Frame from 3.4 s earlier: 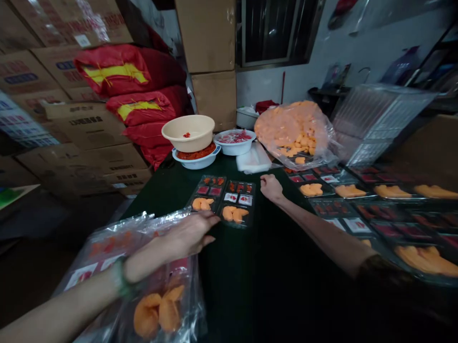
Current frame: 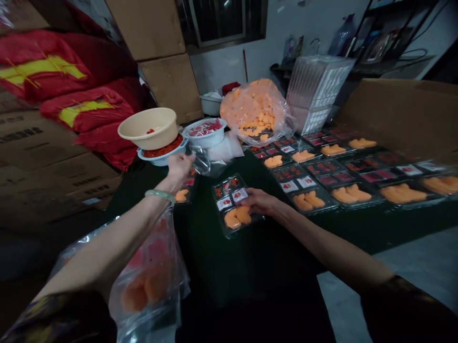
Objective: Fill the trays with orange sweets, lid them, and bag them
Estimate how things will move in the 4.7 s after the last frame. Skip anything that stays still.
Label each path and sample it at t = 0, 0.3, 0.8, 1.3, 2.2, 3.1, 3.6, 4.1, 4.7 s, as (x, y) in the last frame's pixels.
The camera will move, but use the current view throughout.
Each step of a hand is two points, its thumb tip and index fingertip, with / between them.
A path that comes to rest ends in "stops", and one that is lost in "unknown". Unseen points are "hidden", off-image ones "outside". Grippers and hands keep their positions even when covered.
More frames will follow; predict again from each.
clear tray of orange sweets with white packets: (234, 204) (268, 243) outside (320, 317) (306, 303) (306, 308) (290, 307) (289, 294) (278, 278)
clear plastic bag: (203, 162) (231, 174) (235, 210) (242, 230) (242, 219) (265, 213) (255, 211) (262, 208) (255, 206)
left hand: (191, 150)/(186, 157) (245, 188)/(228, 191) (250, 235)/(248, 236) (262, 248)/(263, 257) (265, 256)/(269, 260) (261, 221)/(254, 223) (247, 229)/(241, 229) (241, 226)/(241, 226) (234, 219)/(237, 224)
right hand: (241, 204)/(240, 196) (278, 228)/(272, 222) (339, 298)/(323, 287) (328, 287)/(306, 256) (303, 275)/(284, 240) (313, 274)/(295, 234) (296, 279)/(280, 235) (300, 274)/(289, 234) (287, 261)/(282, 229)

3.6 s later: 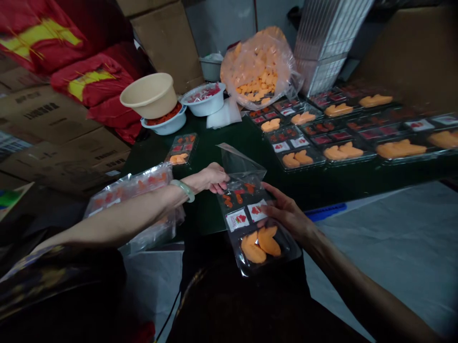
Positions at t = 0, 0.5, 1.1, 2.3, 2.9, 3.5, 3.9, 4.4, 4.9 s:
clear tray of orange sweets with white packets: (252, 223) (252, 216) (249, 208) (236, 180) (223, 182) (205, 172) (214, 171) (223, 167) (232, 161)
clear plastic bag: (241, 166) (247, 163) (241, 160) (227, 160) (219, 162) (203, 170) (213, 168) (222, 165) (232, 159)
left hand: (233, 180)/(228, 181) (228, 178)/(227, 178) (221, 171)/(223, 175) (228, 190)/(229, 192) (211, 193)/(215, 196) (213, 199)/(219, 200) (213, 201)/(220, 202) (222, 202)/(228, 205) (221, 164)/(214, 167)
right hand: (263, 208)/(261, 184) (268, 206)/(269, 184) (260, 198)/(264, 180) (232, 204)/(238, 188) (228, 205)/(228, 189) (223, 183)/(227, 182) (223, 195)/(228, 191) (225, 189)/(225, 189) (230, 179)/(228, 181)

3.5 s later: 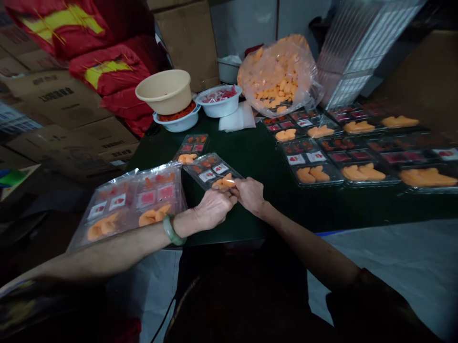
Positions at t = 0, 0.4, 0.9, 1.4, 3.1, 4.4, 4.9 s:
clear tray of orange sweets with white packets: (214, 175) (224, 176) (234, 173) (244, 167) (101, 206) stops
clear tray of orange sweets with pink packets: (191, 149) (191, 149) (191, 149) (191, 149) (191, 149) (190, 149) (222, 165)
clear plastic bag: (213, 173) (223, 173) (233, 171) (244, 165) (101, 206) stops
left hand: (223, 206)/(229, 208) (222, 209)/(229, 211) (232, 212)/(238, 214) (234, 170)/(226, 173) (86, 250)/(48, 228) (191, 144)/(189, 138) (227, 164)/(219, 149)
right hand: (233, 190)/(236, 189) (232, 203)/(237, 199) (235, 197)/(234, 197) (242, 187)/(238, 188) (161, 157)/(161, 153) (235, 130)/(238, 131) (237, 131)/(242, 132)

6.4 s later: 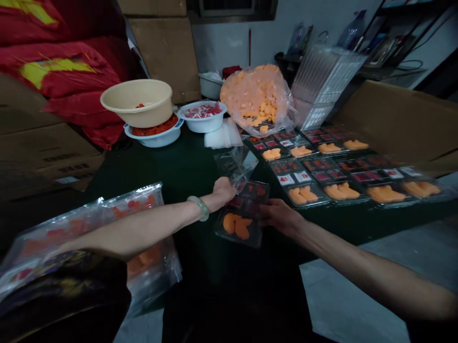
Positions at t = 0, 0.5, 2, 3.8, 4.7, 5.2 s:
clear tray of orange sweets with pink packets: (243, 212) (271, 222) (274, 242) (234, 190) (235, 184) (108, 260)
clear plastic bag: (235, 167) (238, 167) (253, 181) (232, 185) (234, 182) (108, 260)
left hand: (235, 190)/(232, 189) (223, 180)/(223, 178) (237, 206)/(241, 209) (228, 228)/(236, 231) (230, 190)/(222, 189) (78, 297)/(51, 271)
right hand: (255, 208)/(257, 206) (273, 206)/(275, 203) (292, 234)/(282, 211) (243, 220)/(245, 213) (245, 209)/(252, 215) (133, 303)/(131, 307)

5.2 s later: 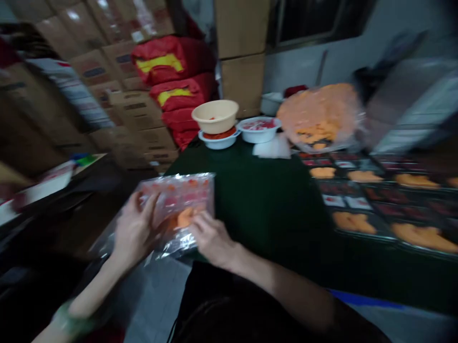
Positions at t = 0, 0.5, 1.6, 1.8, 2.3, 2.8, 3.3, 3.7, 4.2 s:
clear tray of orange sweets with pink packets: (179, 208) (179, 193) stops
clear tray of orange sweets with white packets: (348, 206) (346, 202) (302, 209) (300, 213) (298, 213) (298, 213) (298, 212) (298, 213) (293, 219)
clear plastic bag: (179, 208) (179, 193) stops
clear plastic bag: hidden hidden hidden hidden hidden hidden (279, 145) (277, 146) (286, 155)
left hand: (170, 214)/(164, 195) (234, 194)/(239, 187) (281, 194)/(294, 196) (274, 156)/(276, 154) (272, 152)/(270, 152) unknown
right hand: (194, 228)/(191, 232) (345, 196)/(355, 185) (316, 193)/(320, 203) (315, 193)/(318, 202) (315, 192)/(316, 201) (314, 193)/(315, 202) (313, 194)/(314, 201) (313, 194)/(315, 201) (311, 200)/(310, 202)

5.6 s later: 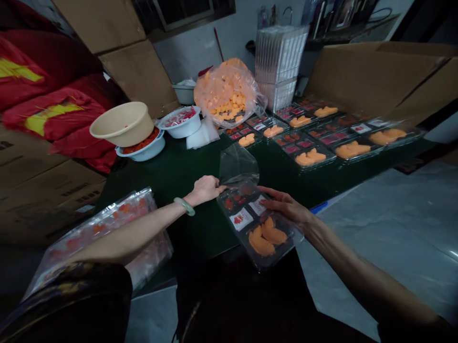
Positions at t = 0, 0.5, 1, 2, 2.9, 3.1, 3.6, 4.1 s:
clear tray of orange sweets with white packets: (255, 220) (263, 218) (259, 217) (241, 205) (239, 199) (239, 197) (220, 176) (216, 173)
clear plastic bag: (238, 167) (251, 163) (243, 167) (221, 167) (230, 171) (229, 170) (219, 173) (215, 171)
left hand: (225, 188)/(218, 193) (230, 195)/(230, 194) (228, 195)/(227, 194) (216, 196)/(222, 194) (218, 201)/(223, 198) (218, 201)/(223, 198) (216, 211)/(224, 203) (213, 213)/(221, 205)
right hand: (263, 204)/(256, 188) (275, 203)/(268, 187) (270, 204)/(265, 189) (249, 194)/(257, 182) (250, 211)/(250, 186) (255, 224)/(244, 200) (235, 196)/(237, 186) (218, 192)/(218, 190)

